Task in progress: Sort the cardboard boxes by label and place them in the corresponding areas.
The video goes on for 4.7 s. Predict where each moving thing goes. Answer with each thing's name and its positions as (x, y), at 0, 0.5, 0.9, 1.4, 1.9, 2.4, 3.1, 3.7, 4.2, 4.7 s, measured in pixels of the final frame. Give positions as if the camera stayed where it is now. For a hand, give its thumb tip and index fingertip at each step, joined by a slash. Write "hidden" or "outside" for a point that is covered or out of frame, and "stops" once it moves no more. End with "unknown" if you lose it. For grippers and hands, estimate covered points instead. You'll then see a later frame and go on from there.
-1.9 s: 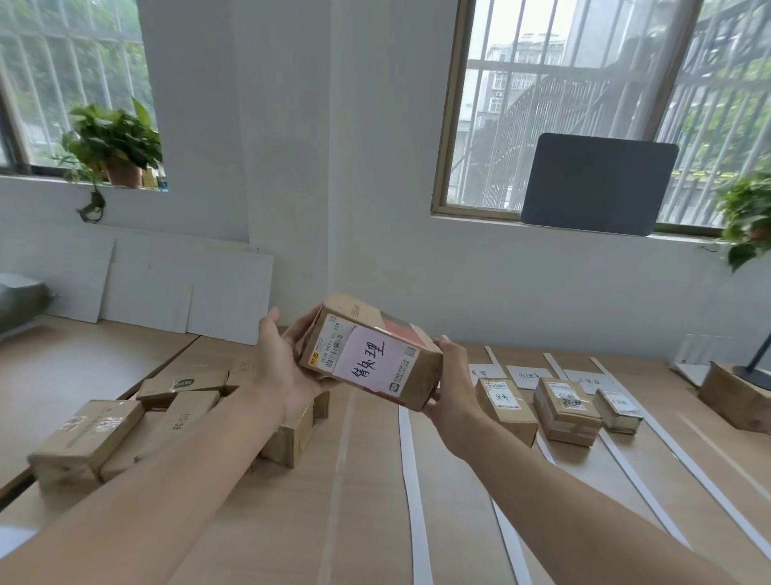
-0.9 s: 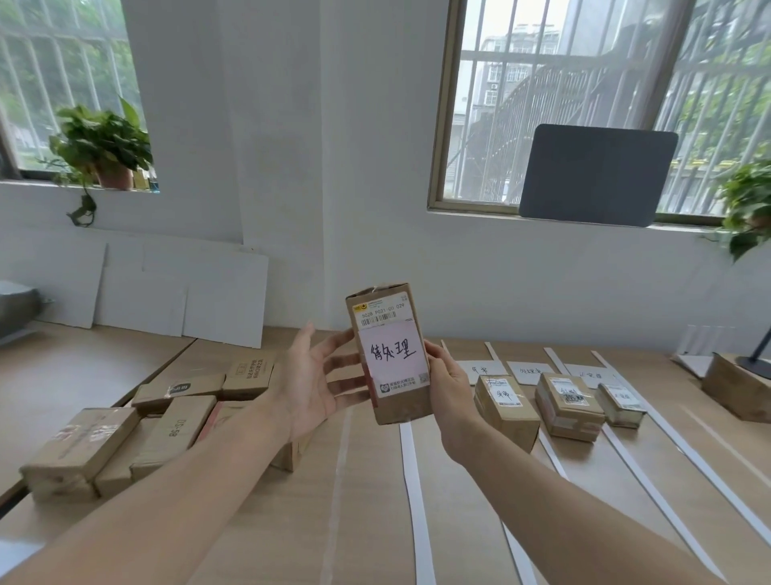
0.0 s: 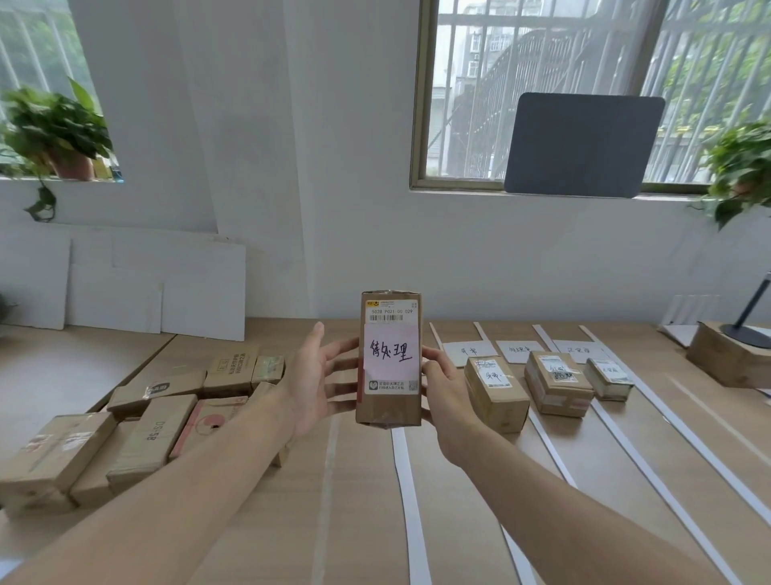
tall cardboard box with pink note and red-black side: (390, 358) (426, 386) (437, 402) (433, 399) (433, 391) (428, 402) stops
small taped cardboard box with white note: (270, 416) (270, 416) (270, 416) (270, 416) (270, 416) (270, 416) (270, 416) (270, 416) (273, 408) (265, 362)
left hand: (321, 326)/(363, 344) (379, 357)/(411, 373) (401, 368)/(422, 384) (406, 367)/(420, 377) (406, 358)/(419, 368) (384, 340)/(392, 348) (217, 387)/(240, 391) (227, 374)/(245, 378) (242, 378)/(258, 392) (209, 335)/(236, 352)
right hand: (430, 364)/(409, 354) (465, 387)/(448, 378) (462, 396)/(449, 389) (456, 389)/(440, 387) (457, 376)/(442, 376) (439, 347)/(435, 342) (320, 390)/(311, 383) (287, 399)/(299, 396) (291, 400)/(281, 398) (280, 361)/(271, 367)

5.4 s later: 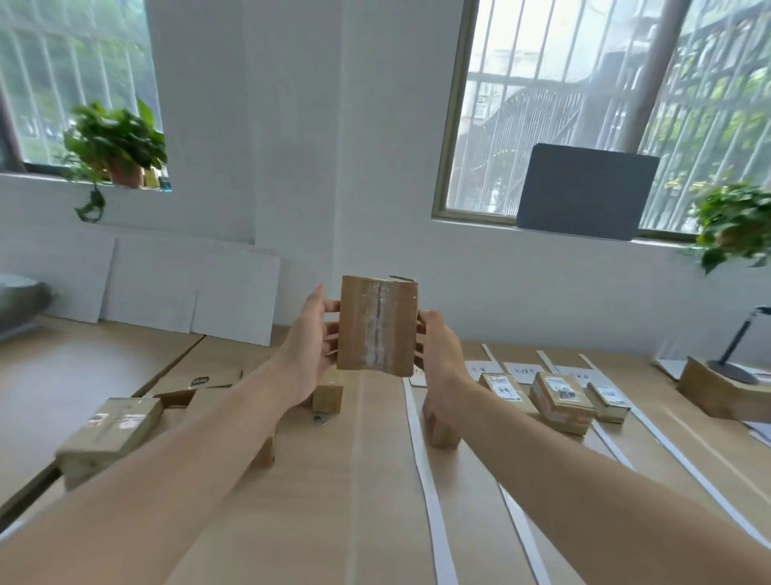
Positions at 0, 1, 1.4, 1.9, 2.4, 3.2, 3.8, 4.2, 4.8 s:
small taped cardboard box with white note: (378, 326) (433, 318) (428, 323) (413, 333) (410, 326) (417, 341) (524, 395) (626, 414) (620, 426)
left hand: (321, 289)/(353, 312) (386, 269)/(417, 294) (375, 278)/(406, 314) (362, 285)/(389, 324) (356, 285)/(375, 320) (362, 305)/(392, 311) (488, 355)/(507, 369) (606, 381)/(616, 392) (595, 393)/(606, 402)
right hand: (418, 317)/(399, 339) (507, 311)/(467, 306) (492, 326)/(463, 330) (475, 326)/(450, 315) (462, 328)/(442, 325) (465, 346)/(449, 327) (579, 412)/(556, 386) (689, 426)/(666, 402) (661, 422)/(643, 409)

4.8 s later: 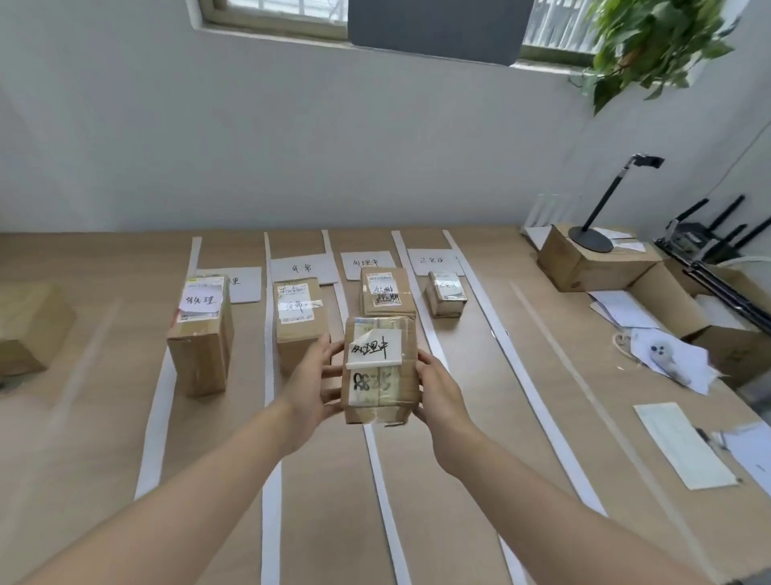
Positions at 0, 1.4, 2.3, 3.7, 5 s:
small taped cardboard box with white note: (381, 369) (401, 363) stops
left hand: (328, 335)/(353, 342) (364, 327)/(374, 335) outside/(35, 496) outside outside
right hand: (420, 368)/(405, 347) (444, 332)/(430, 333) (236, 448)/(198, 454) outside outside

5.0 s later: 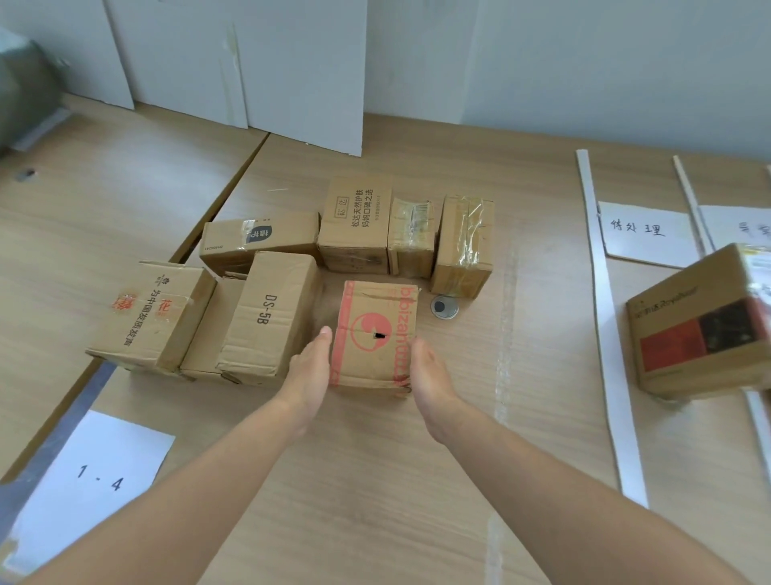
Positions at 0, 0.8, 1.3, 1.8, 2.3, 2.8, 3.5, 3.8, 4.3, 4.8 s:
cardboard box with red logo and stripes: (375, 335) (396, 287) hidden hidden hidden hidden hidden hidden hidden hidden
left hand: (325, 327)/(328, 343) (230, 286)/(303, 276) unknown
right hand: (416, 346)/(389, 348) (503, 326)/(475, 326) unknown

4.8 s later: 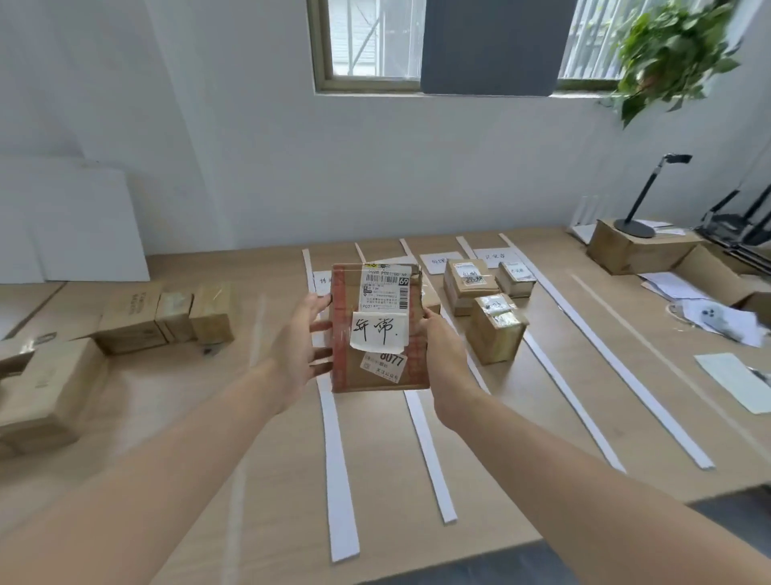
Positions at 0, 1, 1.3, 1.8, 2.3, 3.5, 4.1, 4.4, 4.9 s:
cardboard box with red logo and stripes: (378, 327) (441, 350) (436, 345) (429, 335) stops
long DS-5B cardboard box with green note: (51, 392) (51, 392) (51, 392) (51, 392) (51, 392) (51, 392) (83, 400) (85, 374) (58, 243)
left hand: (315, 297)/(345, 300) (400, 335)/(410, 343) (400, 331)/(409, 337) (394, 323)/(400, 329) (389, 296)/(391, 299) outside outside/(3, 390) outside outside
right hand: (419, 334)/(409, 314) (468, 343)/(453, 341) (462, 338)/(447, 339) (453, 327)/(441, 334) (452, 294)/(442, 298) (72, 360)/(60, 363) (57, 379)/(38, 390) (24, 351)/(29, 365) outside

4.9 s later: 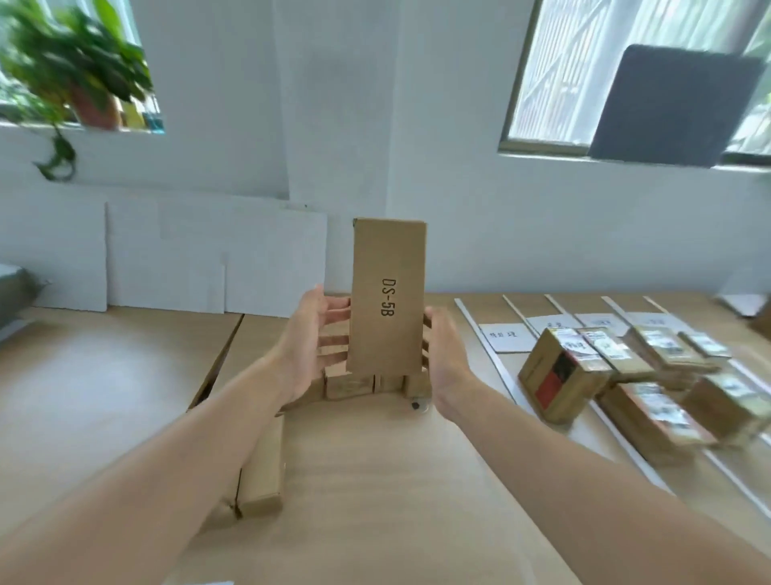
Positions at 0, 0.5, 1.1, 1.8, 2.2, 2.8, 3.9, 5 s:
long DS-5B cardboard box with green note: (387, 297) (479, 254) (522, 290) (490, 301) (490, 298) (505, 311) (531, 376) (722, 487)
left hand: (320, 288)/(356, 306) (465, 229)/(490, 239) (548, 260)/(568, 305) (541, 266)/(551, 304) (537, 275)/(558, 299) (558, 287)/(578, 295) (569, 346)/(579, 381) outside
right hand: (422, 312)/(400, 322) (602, 259)/(560, 249) (678, 299)/(664, 312) (636, 298)/(619, 293) (638, 312)/(626, 307) (703, 277)/(689, 243) (693, 362)/(661, 347) outside

